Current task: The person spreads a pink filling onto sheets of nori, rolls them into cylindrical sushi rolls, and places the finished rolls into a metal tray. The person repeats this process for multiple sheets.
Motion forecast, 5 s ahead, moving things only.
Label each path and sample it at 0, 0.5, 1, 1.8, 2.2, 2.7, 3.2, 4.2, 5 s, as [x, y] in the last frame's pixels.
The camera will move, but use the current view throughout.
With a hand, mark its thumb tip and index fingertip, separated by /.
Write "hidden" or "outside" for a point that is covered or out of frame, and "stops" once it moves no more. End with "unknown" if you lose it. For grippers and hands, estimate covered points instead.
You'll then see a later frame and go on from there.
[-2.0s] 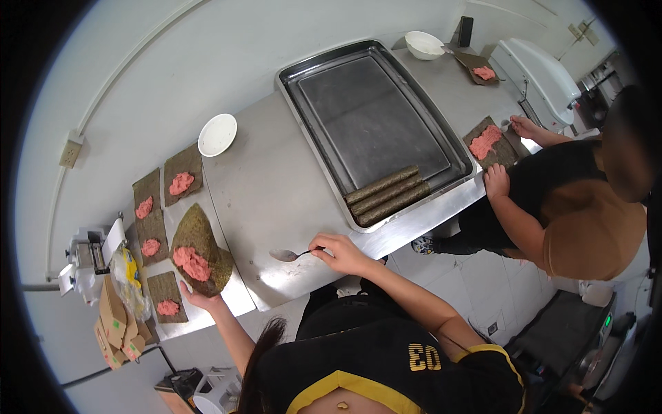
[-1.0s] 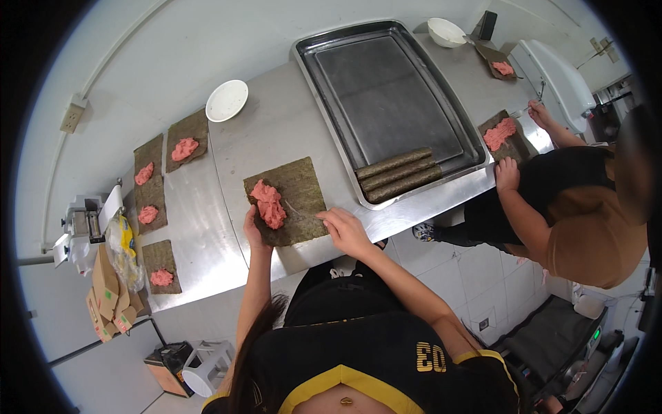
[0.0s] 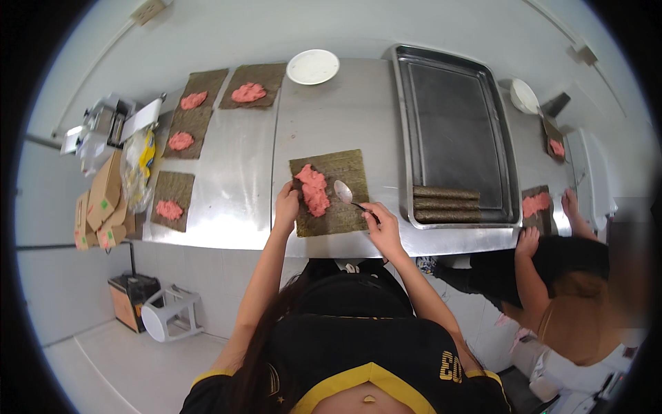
metal spoon: [351, 200] [339, 206] [335, 211] [330, 224] [335, 210] [328, 193] [319, 212] [323, 168] [319, 164]
left hand: [297, 191]/[300, 181] [307, 222]/[297, 174] [311, 226]/[302, 170] unknown
right hand: [367, 214]/[363, 206] [359, 220]/[351, 209] [355, 232]/[345, 217] [352, 245]/[343, 228] [360, 230]/[344, 213] [350, 211]/[340, 196] [343, 226]/[331, 211] [346, 173]/[333, 164] [336, 173]/[334, 166]

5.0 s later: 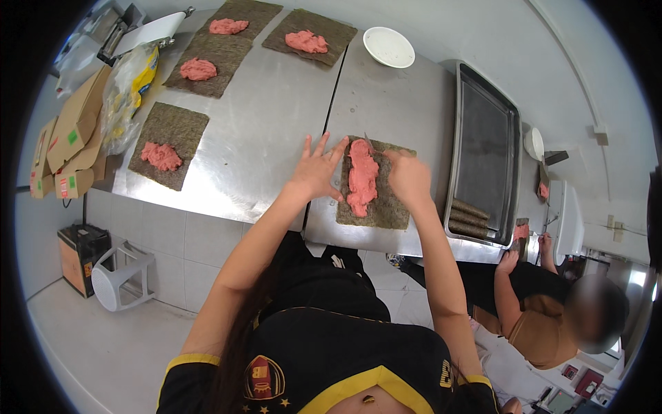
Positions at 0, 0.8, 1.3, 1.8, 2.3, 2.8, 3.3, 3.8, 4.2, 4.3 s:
metal spoon: [374, 149] [371, 139] [377, 153] [385, 171] [370, 178] [370, 164] [371, 155] [372, 152] [369, 159] [367, 162]
right hand: [393, 165]/[388, 156] [393, 154]/[386, 146] [391, 168]/[391, 160] [408, 188]/[399, 175] [387, 195]/[385, 180] [385, 179]/[384, 168] [388, 171]/[383, 158] [392, 169]/[384, 157] [378, 174]/[381, 173] [376, 178]/[380, 177]

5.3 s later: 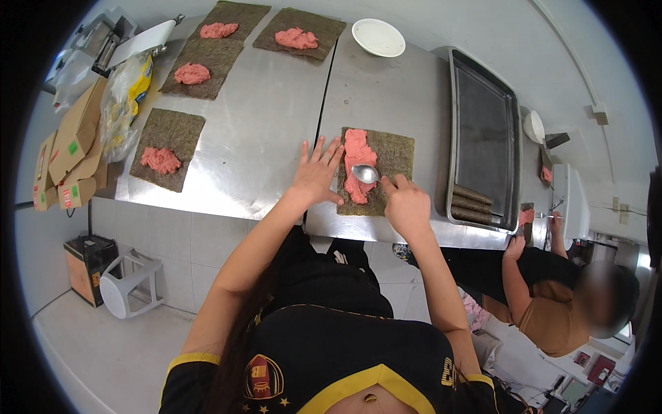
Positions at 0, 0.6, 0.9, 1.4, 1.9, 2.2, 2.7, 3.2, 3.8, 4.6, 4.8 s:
metal spoon: [373, 177] [365, 198] [364, 204] [370, 214] [364, 201] [363, 209] [373, 211] [393, 202] [360, 219] [380, 175] [369, 178]
right hand: [393, 196]/[385, 180] [376, 214]/[379, 208] [376, 223]/[378, 216] [390, 232]/[383, 217] [384, 218]/[376, 203] [381, 224]/[376, 211] [393, 224]/[386, 211] [414, 215]/[405, 205] [378, 241]/[371, 226] [405, 190]/[392, 178] [394, 191]/[381, 180]

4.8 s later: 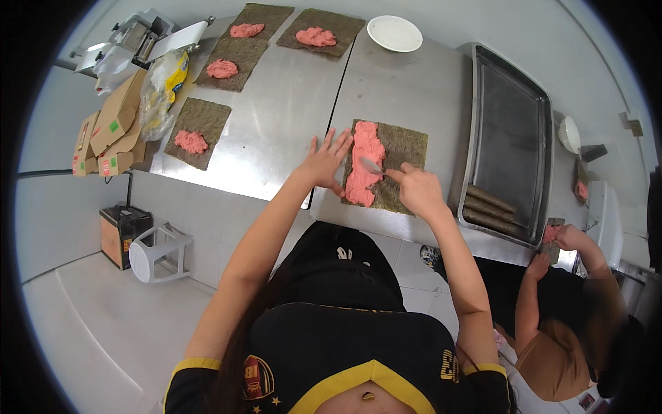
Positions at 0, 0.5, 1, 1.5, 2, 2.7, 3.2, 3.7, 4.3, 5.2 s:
metal spoon: [379, 171] [376, 186] [375, 161] [376, 154] [378, 136] [376, 142] [381, 131] [388, 136] [391, 142] [380, 141]
right hand: [403, 186]/[391, 174] [408, 196]/[388, 187] [395, 173]/[391, 162] [395, 167]/[391, 155] [394, 146]/[391, 137] [389, 153]/[390, 152] [396, 143]/[395, 138] [400, 147]/[400, 147] [413, 156]/[402, 144] [394, 154]/[394, 150]

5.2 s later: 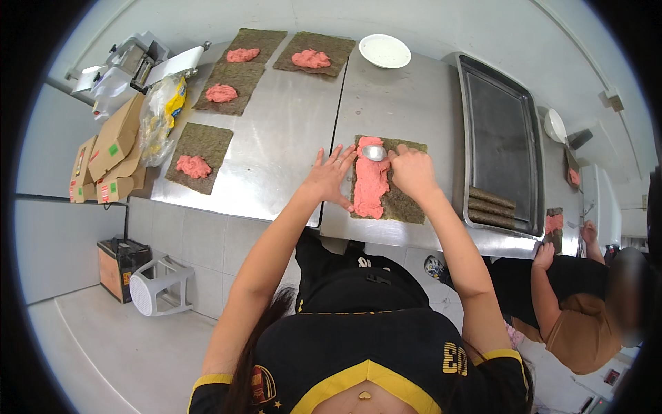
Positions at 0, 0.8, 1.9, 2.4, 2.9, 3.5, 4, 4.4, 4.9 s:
metal spoon: [383, 154] [380, 205] [395, 209] [395, 161] [386, 191] [386, 175] [378, 173] [381, 147] [385, 158]
right hand: [397, 165]/[396, 162] [401, 216]/[390, 207] [419, 219]/[408, 208] [416, 181]/[404, 167] [410, 203]/[395, 195] [411, 185]/[396, 174] [399, 183]/[388, 173] [399, 163]/[394, 155] [405, 167]/[400, 163]

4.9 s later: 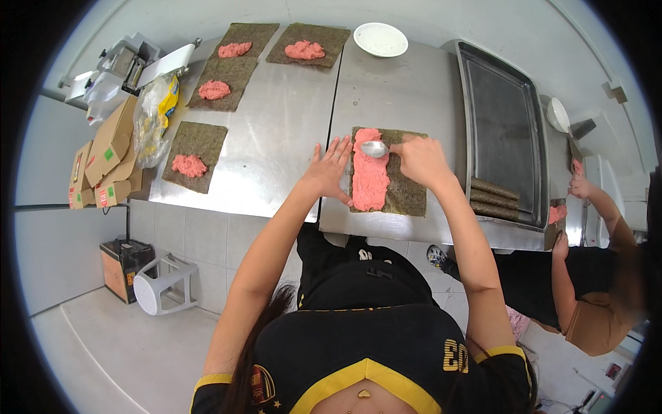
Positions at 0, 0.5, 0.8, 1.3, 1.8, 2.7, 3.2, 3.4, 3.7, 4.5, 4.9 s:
metal spoon: [384, 150] [378, 133] [383, 135] [396, 135] [396, 143] [384, 162] [385, 140] [391, 139] [398, 137] [398, 153] [392, 138]
right hand: [404, 159]/[399, 154] [393, 142]/[395, 141] [397, 145]/[399, 144] [416, 144]/[406, 137] [413, 155]/[410, 152] [408, 170]/[396, 161] [403, 152]/[397, 144] [406, 150]/[402, 145] [419, 142]/[409, 138] [424, 158]/[409, 150] [413, 149]/[402, 139]

